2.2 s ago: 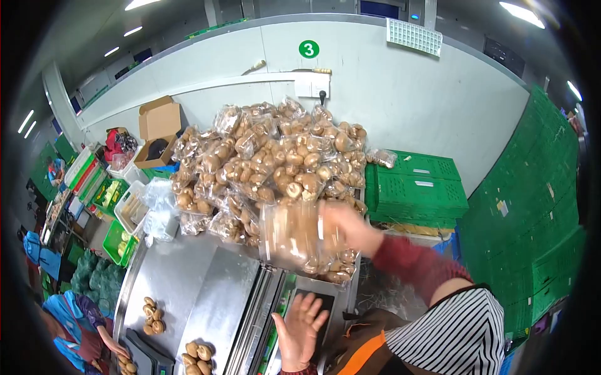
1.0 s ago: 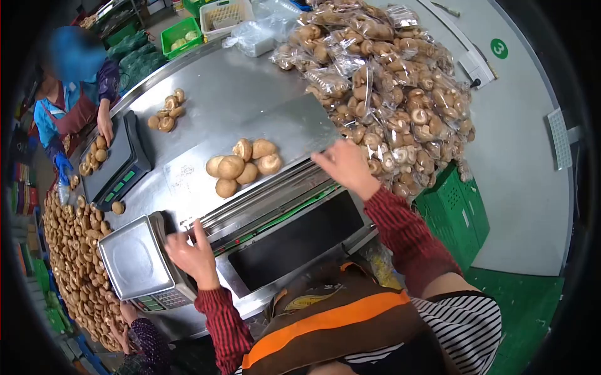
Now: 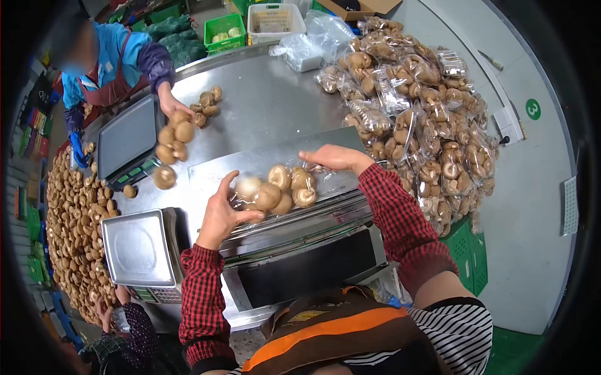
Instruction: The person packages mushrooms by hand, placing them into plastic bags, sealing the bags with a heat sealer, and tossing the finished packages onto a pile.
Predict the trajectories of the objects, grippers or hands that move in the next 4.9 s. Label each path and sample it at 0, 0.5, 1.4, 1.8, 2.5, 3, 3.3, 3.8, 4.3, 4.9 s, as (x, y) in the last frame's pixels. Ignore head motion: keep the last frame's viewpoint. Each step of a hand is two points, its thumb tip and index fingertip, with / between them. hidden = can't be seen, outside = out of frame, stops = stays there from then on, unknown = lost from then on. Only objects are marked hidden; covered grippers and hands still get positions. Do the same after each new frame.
bunch of brown mushrooms: (275, 190) (299, 253) (337, 322) (447, 226) hidden hidden hidden hidden hidden hidden
bunch of brown mushrooms: (116, 139) (116, 139) (116, 139) (116, 139) (206, 177) (274, 187) (273, 186) (273, 186) (271, 189) (287, 221)
clear plastic film: (275, 188) (299, 247) hidden hidden hidden hidden hidden hidden hidden hidden
clear plastic film: hidden hidden hidden hidden hidden hidden (289, 233) (259, 157) (269, 186) (287, 218)
left hand: (261, 216)/(236, 179) (246, 250)/(250, 264) (334, 306)/(331, 296) (381, 252)/(403, 253) (223, 199)/(167, 184) (243, 190)/(231, 169) (232, 244)/(219, 248) (168, 178)/(187, 170) (252, 225)/(228, 180) (230, 222)/(236, 235)
right hand: (303, 158)/(311, 165) (351, 229)/(341, 234) (334, 315)/(334, 310) (454, 235)/(454, 223) (190, 159)/(188, 140) (301, 174)/(307, 155) (339, 211)/(352, 213) (347, 113)/(332, 120) (294, 154)/(300, 165) (344, 196)/(330, 201)

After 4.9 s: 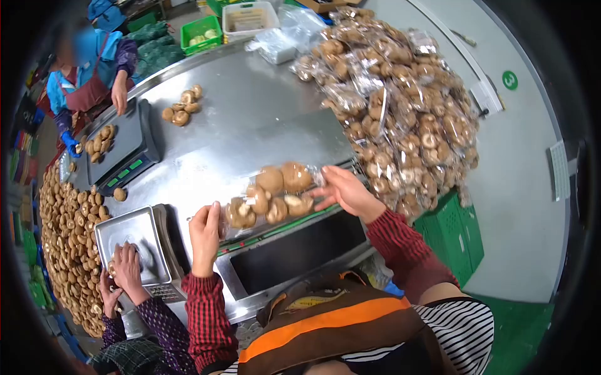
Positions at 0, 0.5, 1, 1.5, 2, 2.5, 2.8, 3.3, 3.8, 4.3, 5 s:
bunch of brown mushrooms: (270, 196) (315, 266) (334, 310) (362, 278) hidden hidden hidden hidden hidden hidden hidden
bunch of brown mushrooms: (124, 262) (124, 262) (124, 262) (124, 262) (124, 262) (226, 170) (260, 166) (260, 166) (263, 164) (256, 164) (297, 246)
clear plastic film: (270, 194) (314, 264) hidden hidden hidden hidden hidden hidden hidden hidden hidden
clear plastic film: hidden hidden hidden hidden hidden hidden hidden (285, 214) (262, 159) (255, 163) (296, 242)
left hand: (216, 204)/(224, 216) (261, 254)/(257, 267) (210, 198)/(223, 188) (373, 268)/(379, 256) (289, 206)/(286, 205) (237, 190)/(196, 161) (259, 193)/(215, 165) (219, 235)/(222, 249) (233, 153)/(232, 149) (222, 177)/(220, 179) (258, 238)/(254, 254)
right hand: (323, 169)/(311, 176) (360, 249)/(358, 259) (330, 303)/(333, 309) (371, 271)/(364, 249) (444, 106)/(452, 105) (236, 164)/(238, 145) (285, 159)/(288, 139) (332, 184)/(341, 199) (287, 120)/(288, 129) (293, 145)/(296, 144) (345, 231)/(340, 238)

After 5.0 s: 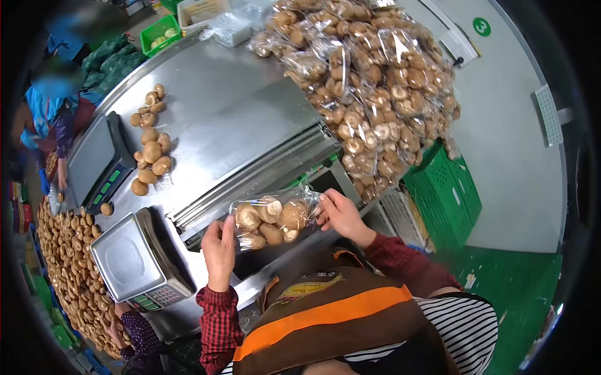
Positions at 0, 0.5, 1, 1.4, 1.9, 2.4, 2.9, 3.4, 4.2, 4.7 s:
bunch of brown mushrooms: (271, 221) (313, 233) (334, 271) (452, 48) hidden hidden hidden hidden hidden hidden
bunch of brown mushrooms: (151, 160) (151, 160) (151, 160) (151, 160) (153, 155) (206, 119) (217, 133) (222, 143) (225, 149) (225, 149)
clear plastic film: hidden hidden hidden hidden hidden hidden hidden hidden (246, 186) (215, 146)
left hand: (232, 220)/(232, 237) (282, 211)/(279, 223) (295, 231)/(330, 236) (250, 167)/(267, 165) (161, 169)/(127, 161) (213, 128)/(194, 122) (207, 137)/(202, 137) (236, 162)/(188, 133) (202, 213)/(199, 223) (178, 148)/(175, 142)
right hand: (321, 198)/(318, 206) (334, 223)/(331, 224) (361, 248)/(345, 232) (467, 65)/(458, 65) (249, 73)/(247, 60) (206, 126)/(207, 97) (222, 149)/(217, 121) (216, 119)/(214, 101) (287, 156)/(297, 159) (240, 85)/(234, 94)

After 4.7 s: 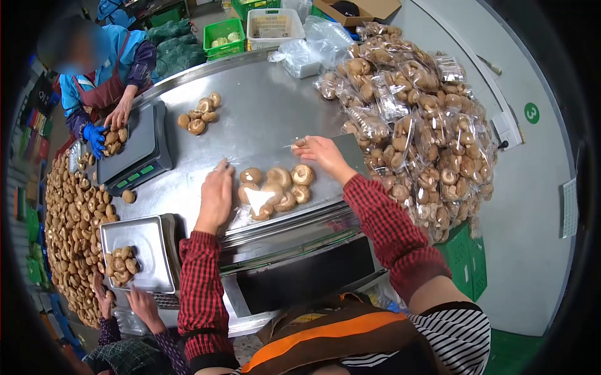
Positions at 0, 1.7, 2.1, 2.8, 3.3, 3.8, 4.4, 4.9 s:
bunch of brown mushrooms: (275, 189) (321, 282) (333, 350) (490, 128) hidden hidden hidden hidden
bunch of brown mushrooms: (115, 141) (115, 141) (115, 141) hidden hidden (259, 185) (271, 192) (271, 192)
clear plastic film: (269, 187) (327, 285) hidden hidden hidden hidden hidden hidden
left hand: (230, 179)/(227, 168) (304, 268)/(294, 275) (331, 333)/(325, 332) (337, 246)/(344, 247) (209, 211)/(155, 214) (265, 214)/(229, 171) (234, 246)/(214, 249) (226, 248)/(219, 256)
right hand: (309, 134)/(300, 139) (359, 276)/(356, 276) (331, 349)/(322, 351) (503, 152)/(496, 142) (264, 119)/(262, 124) (281, 165)/(281, 160) (326, 224)/(341, 224) (329, 221)/(338, 221)

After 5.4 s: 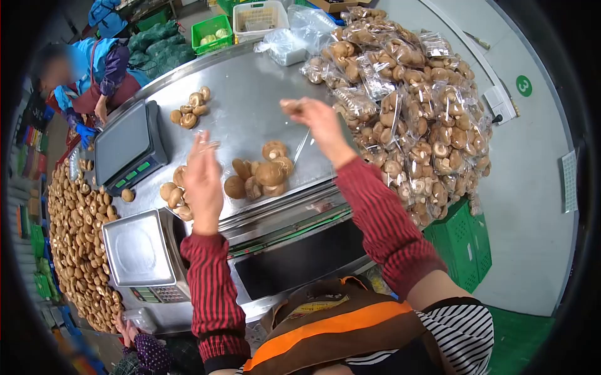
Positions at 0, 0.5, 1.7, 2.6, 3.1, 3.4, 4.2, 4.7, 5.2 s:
bunch of brown mushrooms: (260, 173) (265, 174) (265, 174) (331, 271) (346, 324) (335, 253) hidden hidden hidden
bunch of brown mushrooms: (176, 193) (176, 193) (176, 193) (176, 193) (176, 193) (176, 193) (184, 187) (265, 174) (266, 175)
clear plastic film: (258, 155) (265, 169) (265, 170) (327, 270) hidden hidden hidden hidden hidden
left hand: (210, 153)/(214, 144) (241, 162)/(238, 160) (224, 178)/(223, 189) (293, 251)/(286, 258) (327, 310)/(350, 300) (324, 242)/(347, 247) (196, 200)/(145, 194) (265, 198)/(236, 164) (226, 236)/(227, 253)
right hand: (306, 97)/(287, 101) (278, 128)/(277, 139) (302, 142)/(298, 152) (374, 252)/(373, 255) (354, 317)/(339, 310) (366, 244)/(360, 227) (174, 170)/(168, 149) (283, 164)/(290, 137) (341, 191)/(347, 204)

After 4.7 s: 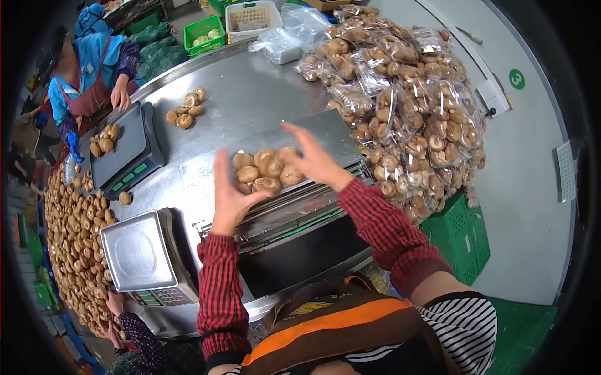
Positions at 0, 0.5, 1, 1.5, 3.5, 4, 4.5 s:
bunch of brown mushrooms: (265, 171) (266, 172) (266, 172) (267, 174) (369, 81) hidden hidden
bunch of brown mushrooms: (104, 140) (104, 140) (104, 140) (104, 140) (104, 140) (104, 140) (219, 167)
clear plastic film: hidden (288, 215) (262, 163) (265, 169) hidden hidden hidden
left hand: (267, 195)/(236, 161) (228, 234)/(229, 252) (240, 173)/(230, 155) (233, 193)/(232, 184) (292, 206)/(308, 201) (244, 210)/(235, 205) (232, 188)/(199, 162)
right hand: (283, 160)/(289, 133) (341, 185)/(348, 198) (297, 122)/(291, 131) (303, 156)/(311, 153) (398, 74)/(387, 77) (326, 20)/(323, 20) (215, 171)/(209, 148)

